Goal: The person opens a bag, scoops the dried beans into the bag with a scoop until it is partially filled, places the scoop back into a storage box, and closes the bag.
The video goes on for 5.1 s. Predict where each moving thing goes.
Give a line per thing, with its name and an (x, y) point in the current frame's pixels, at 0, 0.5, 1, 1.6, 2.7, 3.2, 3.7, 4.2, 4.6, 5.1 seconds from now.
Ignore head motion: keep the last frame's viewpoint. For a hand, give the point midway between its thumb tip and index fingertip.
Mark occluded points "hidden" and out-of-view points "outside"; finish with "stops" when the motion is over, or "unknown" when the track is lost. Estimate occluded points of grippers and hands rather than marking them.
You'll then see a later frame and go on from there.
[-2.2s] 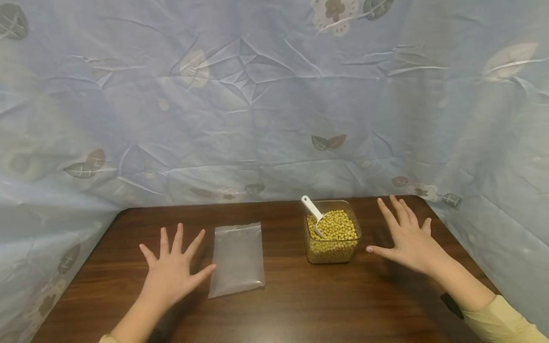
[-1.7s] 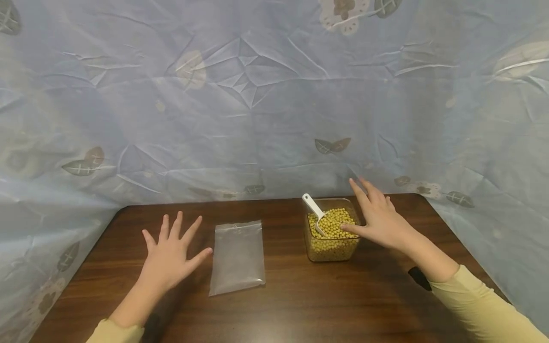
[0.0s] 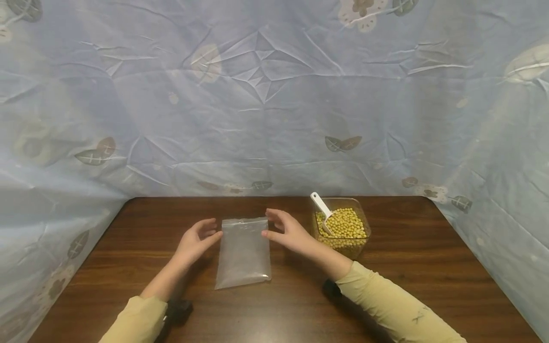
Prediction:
clear plastic zip bag: (244, 252) (244, 253) (243, 258) (245, 259) (248, 241) (248, 229) (245, 230) (246, 224) stops
left hand: (218, 227) (220, 225) (222, 225) (226, 221) (242, 196) (249, 198) (256, 202) (261, 204) (261, 207) (260, 212)
right hand: (265, 220) (269, 224) (268, 225) (264, 220) (264, 212) stops

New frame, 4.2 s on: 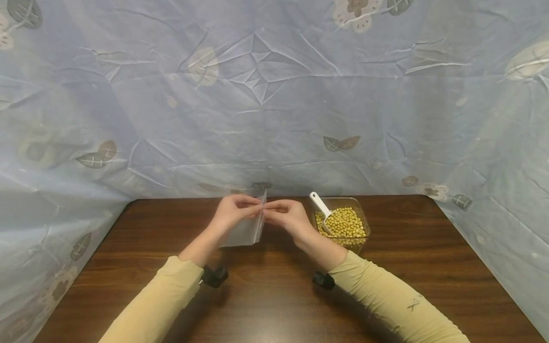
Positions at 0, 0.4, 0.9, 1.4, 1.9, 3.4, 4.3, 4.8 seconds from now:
left hand: (260, 204) (260, 207) (260, 212) (261, 213) (262, 216) (261, 217) (251, 214) (242, 211)

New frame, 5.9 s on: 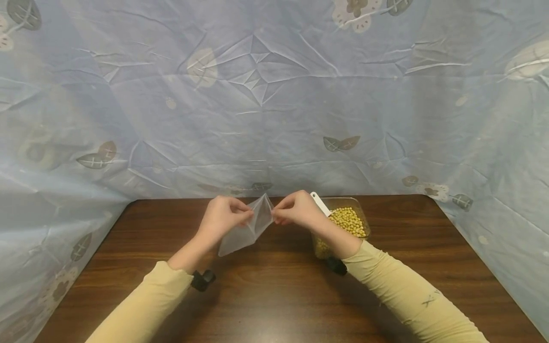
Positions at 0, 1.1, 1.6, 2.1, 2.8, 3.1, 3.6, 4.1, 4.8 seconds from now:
white plastic scoop: (325, 211) (325, 211) (325, 211) (325, 211) (329, 212) (331, 213) (337, 208) (340, 208) (344, 213)
right hand: (272, 214) (304, 187) (316, 188) (314, 190) (312, 194) (316, 197) (330, 182) (344, 184) (347, 199)

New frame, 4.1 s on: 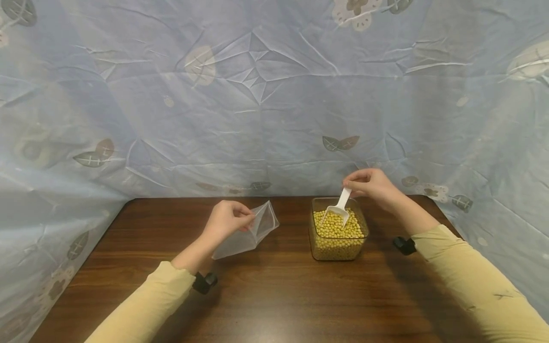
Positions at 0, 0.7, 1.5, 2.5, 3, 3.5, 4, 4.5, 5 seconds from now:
clear plastic zip bag: (247, 231) (248, 231) (248, 231) (249, 232) (249, 232) (250, 231) (254, 232) (263, 229) (262, 231)
white plastic scoop: (339, 209) (343, 213) (346, 216) (340, 218) (340, 217) (346, 214) (349, 209) (336, 198) (307, 207)
left hand: (254, 217) (255, 218) (254, 218) (256, 219) (256, 219) (257, 217) (261, 217) (270, 214) (272, 214)
right hand: (343, 184) (346, 199) (350, 210) (341, 221) (346, 215) (356, 211) (359, 208) (348, 197) (319, 205)

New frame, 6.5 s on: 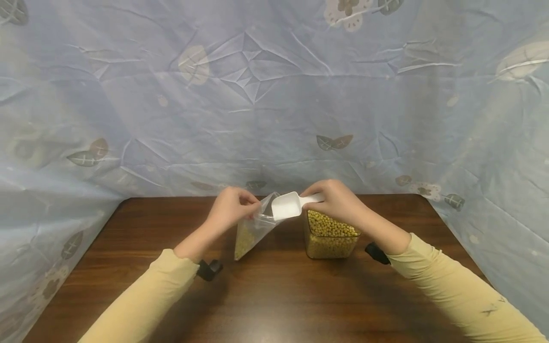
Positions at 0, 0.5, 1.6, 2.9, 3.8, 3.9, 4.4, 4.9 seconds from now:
clear plastic zip bag: (255, 228) (259, 226) (262, 227) (262, 227) (262, 229) (263, 230) (268, 240) (273, 238)
white plastic scoop: (291, 205) (316, 197) (334, 218) (330, 221) (332, 221) (333, 221) (344, 221) (347, 214)
left hand: (259, 207) (262, 207) (266, 210) (267, 210) (267, 212) (267, 213) (272, 222) (279, 219)
right hand: (301, 204) (328, 196) (339, 213) (332, 222) (342, 218) (343, 218) (356, 218) (359, 214)

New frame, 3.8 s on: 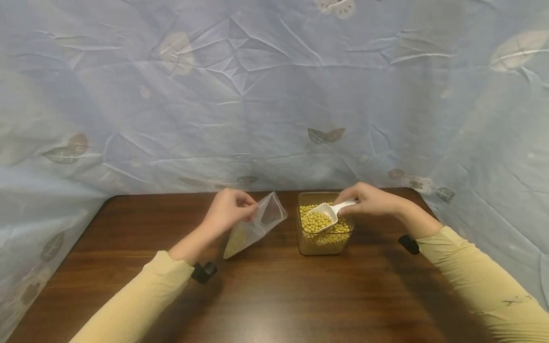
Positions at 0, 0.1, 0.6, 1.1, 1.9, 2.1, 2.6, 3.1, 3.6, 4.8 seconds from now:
clear plastic zip bag: (253, 225) (254, 226) (259, 236) (264, 234) (267, 234) (267, 235) stops
white plastic scoop: (323, 215) (324, 215) (336, 216) (339, 209) (308, 205) (304, 204) (301, 205) (306, 208) (324, 201) (333, 216)
left hand: (257, 208) (258, 209) (263, 218) (270, 214) (276, 213) (276, 213) (274, 212) (274, 218) stops
right hand: (334, 213) (335, 212) (347, 213) (351, 208) (322, 201) (318, 201) (313, 202) (320, 204) (337, 198) (338, 208)

